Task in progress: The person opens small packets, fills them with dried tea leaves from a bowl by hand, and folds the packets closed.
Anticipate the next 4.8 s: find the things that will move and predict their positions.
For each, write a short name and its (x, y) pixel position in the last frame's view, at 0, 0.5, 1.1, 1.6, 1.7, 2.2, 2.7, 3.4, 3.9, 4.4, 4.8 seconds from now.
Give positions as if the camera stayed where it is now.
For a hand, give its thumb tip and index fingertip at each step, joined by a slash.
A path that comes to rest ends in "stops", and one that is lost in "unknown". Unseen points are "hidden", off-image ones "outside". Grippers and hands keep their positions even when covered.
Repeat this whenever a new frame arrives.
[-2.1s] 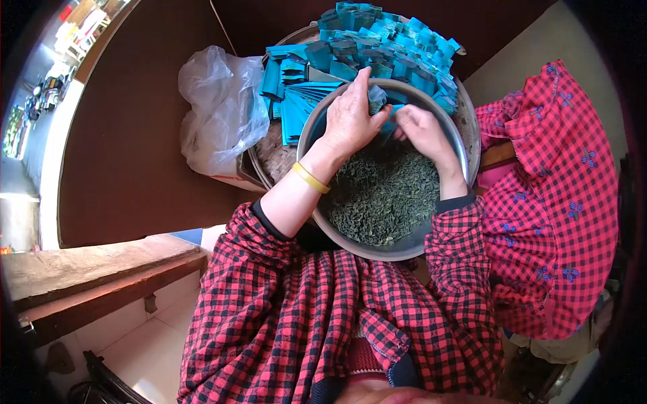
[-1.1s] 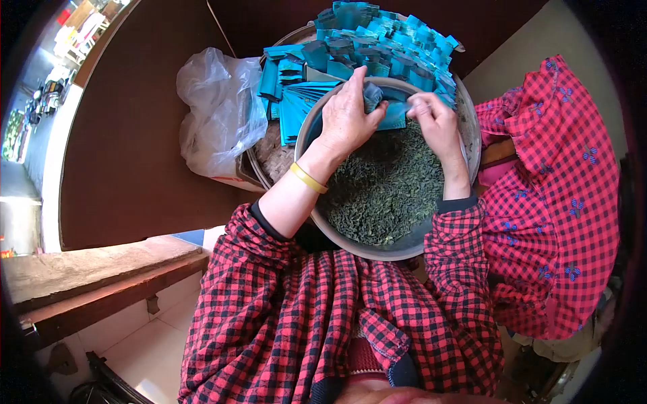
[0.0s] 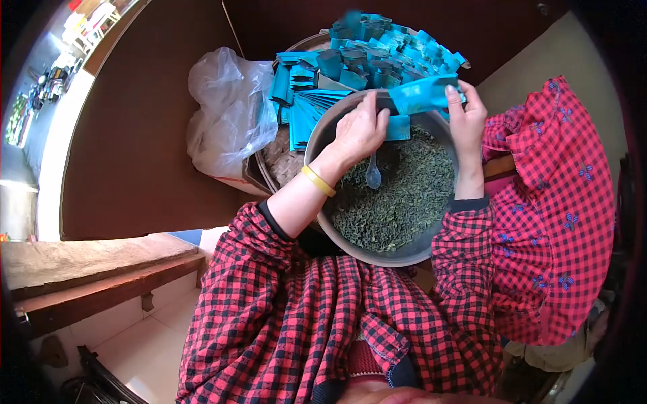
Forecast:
teal tea packet: (423, 95) (357, 65) (359, 71) (352, 72) (352, 72) (352, 72) hidden hidden hidden hidden hidden
teal tea packet: (394, 128) (394, 128) (394, 128) (396, 136) (391, 142) (393, 130) (405, 120) (399, 109) (397, 109) (396, 108) (394, 99)
left hand: (393, 115)/(375, 99) (387, 160)/(376, 147) (387, 143)/(382, 129) (383, 140)/(379, 126) (381, 146)/(377, 133) (378, 133)/(380, 128) (393, 122)/(389, 105) (399, 127)/(387, 86) (398, 128)/(386, 87) (400, 125)/(384, 86) (402, 118)/(382, 77)
right hand: (444, 87)/(445, 82) (375, 56)/(379, 48) (370, 84)/(369, 76) (377, 81)/(377, 77) (366, 92)/(365, 89) (386, 87)/(384, 76) (417, 114)/(413, 112) (390, 169)/(393, 164) (373, 167)/(377, 155) (386, 153)/(382, 144) (383, 152)/(379, 152)

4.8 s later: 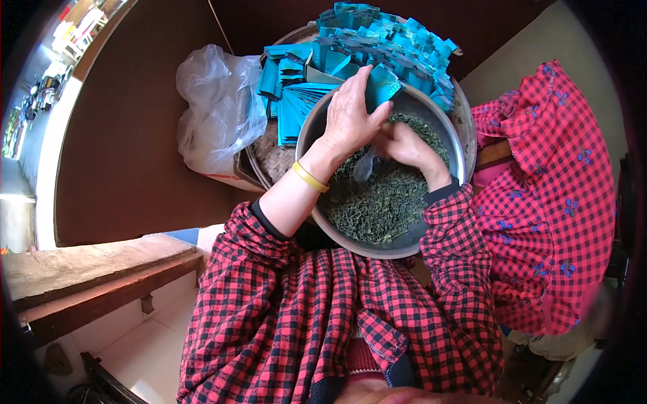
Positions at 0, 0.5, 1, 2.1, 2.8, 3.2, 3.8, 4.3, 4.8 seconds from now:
teal tea packet: (381, 87) (381, 88) (378, 101) (383, 120) (397, 113) (394, 109) (392, 108) (388, 107) (373, 90)
clear plastic spoon: (364, 168) hidden hidden (409, 147) (415, 152) (415, 152) (415, 152) (415, 152) (367, 144)
left hand: (390, 107)/(368, 66) (391, 106)/(369, 67) (385, 105)/(372, 72) (368, 135)/(375, 104) (387, 130)/(395, 91) (388, 125)/(396, 88) (391, 124)/(394, 87) (389, 120)/(387, 87) (382, 104)/(374, 76)
right hand: (372, 143)/(368, 143) (359, 144)/(357, 148) (385, 122)/(383, 135) (411, 113)/(413, 127) (406, 115)/(405, 110) (402, 111)/(401, 108) (396, 120)/(399, 113) (402, 110)/(401, 101) (372, 154)/(372, 142)

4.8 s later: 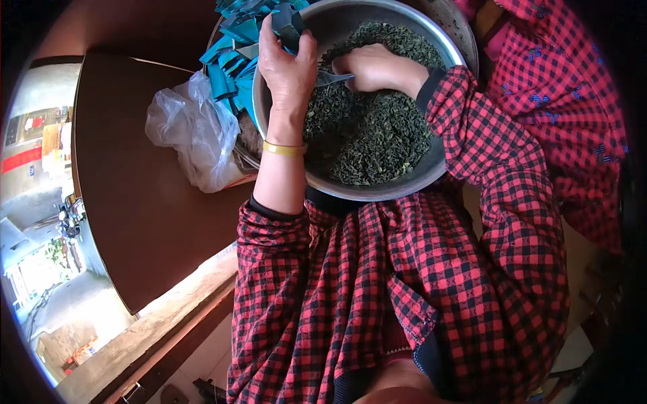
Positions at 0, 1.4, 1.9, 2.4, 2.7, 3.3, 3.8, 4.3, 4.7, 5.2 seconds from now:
teal tea packet: (288, 28) (312, 43) (305, 38) (305, 38) (309, 41) (305, 38) (306, 39) (307, 41) (292, 35) (306, 40)
clear plastic spoon: (328, 79) (318, 10) (331, 39) (338, 58) (317, 2) (337, 82) (331, 16) (313, 4) (326, 97) (311, 6)
left hand: (307, 33)/(278, 15) (327, 55)/(298, 29) (321, 50)/(286, 26) (321, 49)/(285, 25) (322, 52)/(290, 28) (320, 50)/(285, 26) (321, 50)/(287, 27) (321, 52)/(285, 28) (312, 40)/(274, 21) (320, 49)/(287, 24)
right hand: (349, 83)/(343, 70) outside (363, 34)/(354, 28) (355, 42)/(351, 49) outside (353, 65)/(347, 64) (362, 4)/(353, 5) (352, 2)/outside (339, 86)/(330, 91) outside

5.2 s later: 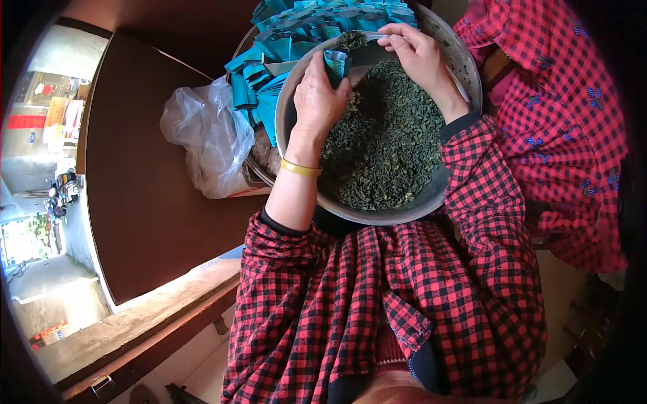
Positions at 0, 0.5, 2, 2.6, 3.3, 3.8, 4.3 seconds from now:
teal tea packet: (336, 69) (319, 59) (340, 70) (342, 62) (274, 36) hidden hidden
clear plastic spoon: (353, 40) (354, 61) hidden hidden hidden hidden hidden
left hand: (346, 80)/(322, 51) (337, 65)/(298, 38) (353, 74)/(316, 34) (347, 68)/(326, 37) (321, 71)/(284, 47) (314, 65)/(294, 49) (246, 109)/(229, 104)
right hand: (390, 38)/(380, 32) (382, 53)/(375, 49) (351, 75)/(343, 55) (344, 88)/(337, 54) (280, 16)/(283, 9) (261, 41)/(266, 35) (255, 80)/(258, 72)

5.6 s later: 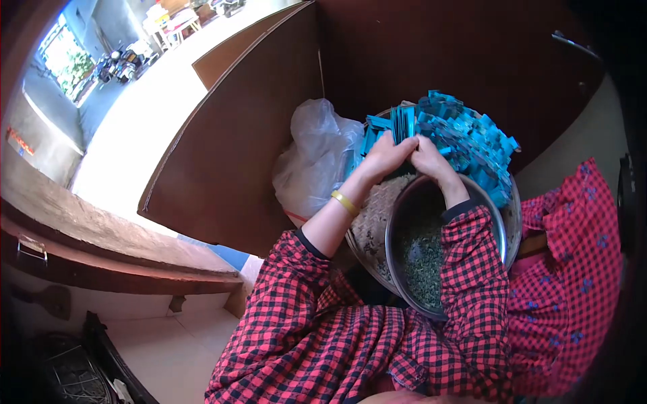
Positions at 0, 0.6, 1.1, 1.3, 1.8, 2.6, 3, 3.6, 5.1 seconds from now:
fanned stack of flat teal packets: (402, 124) (423, 237) (423, 250) stops
teal tea packet: hidden hidden hidden hidden (456, 200) (456, 210) (457, 201) (460, 180) (462, 192)
left hand: (412, 138)/(405, 142) (436, 215)/(432, 190) (476, 233)/(467, 222) (471, 223)/(465, 220) (465, 215)/(460, 210) (463, 232)/(453, 203) (469, 209)/(456, 201) (469, 192)/(457, 182) (468, 207)/(462, 179)
right hand: (404, 147)/(401, 143) (430, 239)/(433, 212) (439, 248)/(435, 235) (453, 233)/(449, 224) (549, 318)/(551, 315) (535, 241)/(528, 230) (533, 248)/(525, 235) (470, 206)/(473, 201) (470, 215)/(470, 212)

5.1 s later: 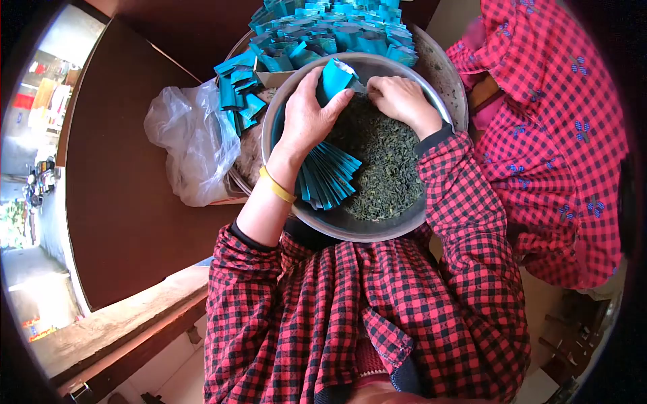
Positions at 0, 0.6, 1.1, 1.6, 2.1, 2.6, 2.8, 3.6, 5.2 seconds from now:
clear plastic spoon: (359, 88) (354, 99) (365, 86) (364, 76) (358, 93) (360, 91) (368, 72) (355, 96) (352, 73)
teal tea packet: (335, 82) (326, 74) (322, 73) (329, 83) stops
left hand: (352, 94)/(328, 67) (345, 86)/(311, 63) (344, 82)/(312, 56) (342, 97)/(314, 68) unknown
right hand: (376, 97)/(376, 92) (369, 102)/(366, 97) (383, 85)/(380, 80) (383, 66)/(378, 61) (373, 87)/(371, 84) (369, 82)/(368, 88) (389, 56)/(384, 62) (362, 92)/(363, 97) (372, 62)/(364, 65)

